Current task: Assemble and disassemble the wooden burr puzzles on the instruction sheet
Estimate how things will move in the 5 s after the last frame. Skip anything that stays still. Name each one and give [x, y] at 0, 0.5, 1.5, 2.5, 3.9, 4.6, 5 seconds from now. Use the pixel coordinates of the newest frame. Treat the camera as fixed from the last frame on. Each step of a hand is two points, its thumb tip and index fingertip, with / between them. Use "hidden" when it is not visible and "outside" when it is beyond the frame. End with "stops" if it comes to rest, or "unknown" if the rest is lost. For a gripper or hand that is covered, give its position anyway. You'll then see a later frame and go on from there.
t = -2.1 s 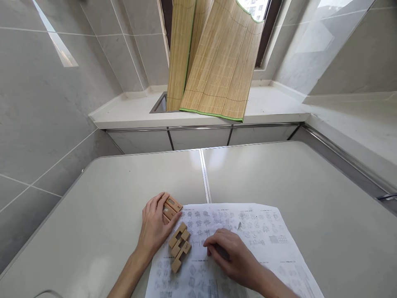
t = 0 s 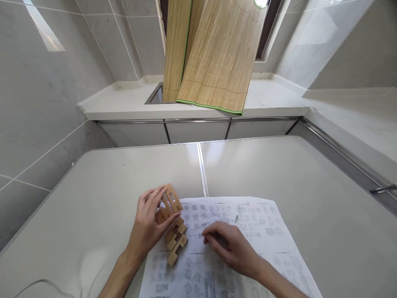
flat slotted wooden piece marked 2: [174, 198] [230, 232] [235, 207] [235, 209] [225, 208] [222, 208] [219, 213]
flat slotted wooden piece marked 3: [161, 217] hidden hidden [204, 233] [218, 225] [217, 227] [213, 229]
flat slotted wooden piece marked 1: [167, 208] [219, 240] [219, 250] [218, 245] stops
left hand: [178, 213]/[169, 187] [234, 252]/[229, 210] [231, 271]/[233, 224] [205, 234]/[200, 234] [219, 232]/[219, 243] [218, 234]/[212, 247] [218, 233]/[212, 247]
right hand: [209, 236]/[203, 239] [224, 217]/[211, 208] [234, 195]/[227, 196] [233, 197]/[225, 199] [230, 214]/[218, 202] [228, 214]/[216, 202] [223, 221]/[214, 203]

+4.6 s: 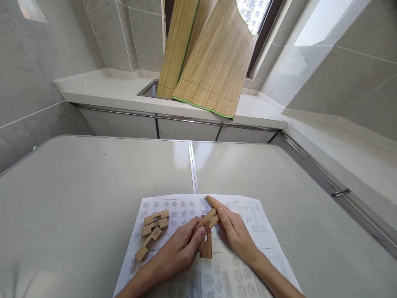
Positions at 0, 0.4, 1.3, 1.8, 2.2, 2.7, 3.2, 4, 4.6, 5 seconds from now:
flat slotted wooden piece marked 2: [213, 204] [209, 208] [214, 205] [206, 218] [205, 218] [205, 219] [200, 215] [197, 212] [194, 210] [192, 208]
flat slotted wooden piece marked 3: [207, 222] [204, 223] [205, 222] [213, 218] [208, 211] [205, 210] [199, 207] [197, 205] [193, 202] [191, 200]
flat slotted wooden piece marked 1: [206, 243] [206, 243] [206, 243] [206, 243] [206, 243] [206, 243] [206, 243] [211, 239] [212, 225] [210, 225]
left hand: [209, 228]/[201, 243] [209, 227]/[201, 243] [206, 226]/[201, 242] [206, 228]/[204, 243] [204, 220]/[202, 235] [209, 223]/[206, 236] [203, 218]/[203, 233] [200, 217]/[200, 232] [197, 215]/[199, 232] [196, 213]/[198, 227]
right hand: [220, 208]/[206, 198] [214, 216]/[204, 198] [219, 218]/[212, 196] [212, 229]/[201, 205] [212, 232]/[206, 205] [217, 226]/[207, 219] [214, 222]/[209, 214] [209, 230]/[214, 232] [210, 225]/[211, 222] [208, 227]/[206, 223]

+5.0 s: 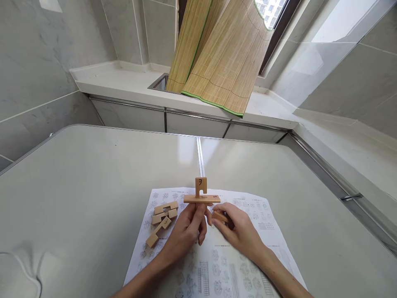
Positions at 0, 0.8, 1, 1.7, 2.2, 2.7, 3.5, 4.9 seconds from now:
flat slotted wooden piece marked 2: [202, 199] [203, 197] [202, 196] [206, 201] [205, 203] [218, 212] [228, 223] [261, 197]
flat slotted wooden piece marked 3: [201, 191] [201, 191] [201, 191] [207, 195] [209, 198] [216, 202] [223, 217] [262, 197]
flat slotted wooden piece marked 1: [218, 217] [233, 203] [227, 195] [231, 202] [226, 205] [213, 213] [219, 228] [262, 194]
left hand: [207, 204]/[208, 217] [208, 204]/[213, 212] [208, 203]/[213, 213] [209, 207]/[214, 219] [214, 212]/[218, 225] [220, 222]/[219, 251] [232, 245]/[232, 264] [224, 249]/[232, 265]
right hand: [216, 219]/[214, 215] [236, 194]/[228, 196] [232, 198]/[227, 188] [236, 203]/[223, 199] [234, 204]/[221, 201] [224, 212]/[217, 215] [225, 219]/[220, 217] [272, 196]/[269, 198]

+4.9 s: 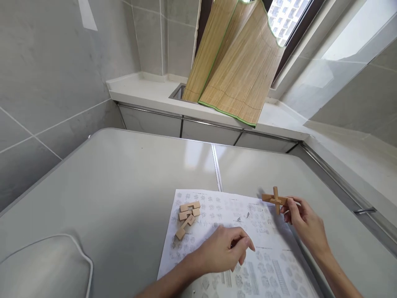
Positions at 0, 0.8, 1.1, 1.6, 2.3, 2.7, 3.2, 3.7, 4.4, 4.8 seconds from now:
notched wooden block marked 1: [190, 206] [190, 206] [190, 206] [190, 206] [202, 221] [208, 227] [206, 227] [204, 219] stops
notched wooden block marked 2: [189, 214] [189, 214] [189, 214] [189, 214] [216, 231] [227, 237] stops
notched wooden block marked 3: [185, 228] [185, 228] [185, 228] [185, 228] [206, 254] [209, 256] [231, 255] [229, 212] [213, 213] [214, 214]
left hand: [246, 241]/[252, 254] [249, 241]/[253, 255] [247, 234]/[247, 241] [198, 222]/[197, 194] [207, 236]/[210, 210] [214, 246]/[218, 216] [209, 246]/[216, 214] [214, 236]/[211, 204] [214, 232]/[207, 201] [216, 235]/[208, 204]
right hand: [287, 198]/[283, 201] [279, 234]/[279, 226] [269, 251]/[262, 246] [270, 250]/[262, 248] [270, 250]/[263, 250] [221, 268]/[219, 252] [243, 254]/[236, 255] [236, 213]/[227, 209] [219, 214]/[217, 215] [219, 213]/[219, 210]

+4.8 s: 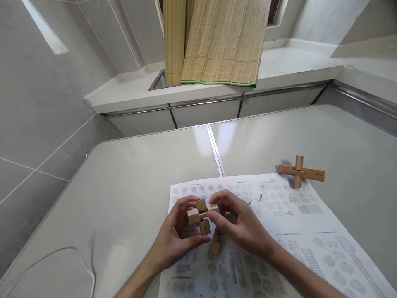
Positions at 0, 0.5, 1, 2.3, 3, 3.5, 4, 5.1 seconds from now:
notched wooden block marked 1: [203, 217] [206, 226] [203, 223] [188, 202] [191, 206] [193, 209] [207, 231] [209, 237]
notched wooden block marked 2: [215, 243] [215, 243] [215, 243] [216, 221] [222, 214] [222, 208] [217, 226] [208, 223]
notched wooden block marked 3: [203, 214] [203, 218] [201, 215] [185, 197] [188, 200] [191, 203] [205, 221] [205, 220]
left hand: [209, 239]/[198, 202] [210, 247]/[202, 209] [208, 245]/[199, 206] [196, 212]/[179, 190] [198, 219]/[181, 192] [199, 225]/[185, 194] [213, 256]/[203, 212] [213, 257]/[205, 211]
right hand: [208, 213]/[210, 208] [208, 211]/[215, 216] [210, 205]/[211, 208] [218, 235]/[207, 206] [218, 237]/[208, 204] [225, 205]/[206, 198] [214, 235]/[206, 207] [215, 222]/[214, 225]

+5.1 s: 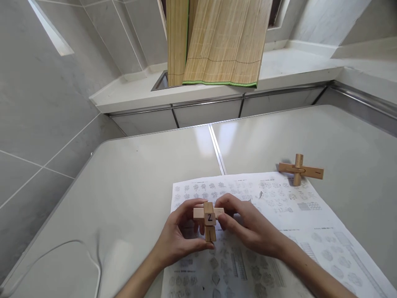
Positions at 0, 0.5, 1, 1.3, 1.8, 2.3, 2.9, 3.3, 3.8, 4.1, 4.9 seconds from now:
notched wooden block marked 1: [210, 230] [211, 228] [220, 200] [241, 181] [271, 170] stops
notched wooden block marked 2: [210, 217] [214, 223] [217, 203] [246, 183] [270, 173] stops
notched wooden block marked 3: [207, 214] [206, 222] [214, 197] [238, 180] [265, 169] [271, 171] stops
left hand: [214, 249]/[207, 206] [215, 250]/[207, 208] [208, 224]/[198, 189] [206, 219]/[205, 199] [205, 220]/[207, 208] [202, 216]/[205, 212] [205, 217]/[207, 213] stops
right hand: [217, 215]/[216, 219] [215, 214]/[223, 230] [225, 194]/[223, 203] [241, 183]/[246, 185] [265, 170]/[269, 174] [249, 185]/[249, 192] [234, 194]/[238, 201] stops

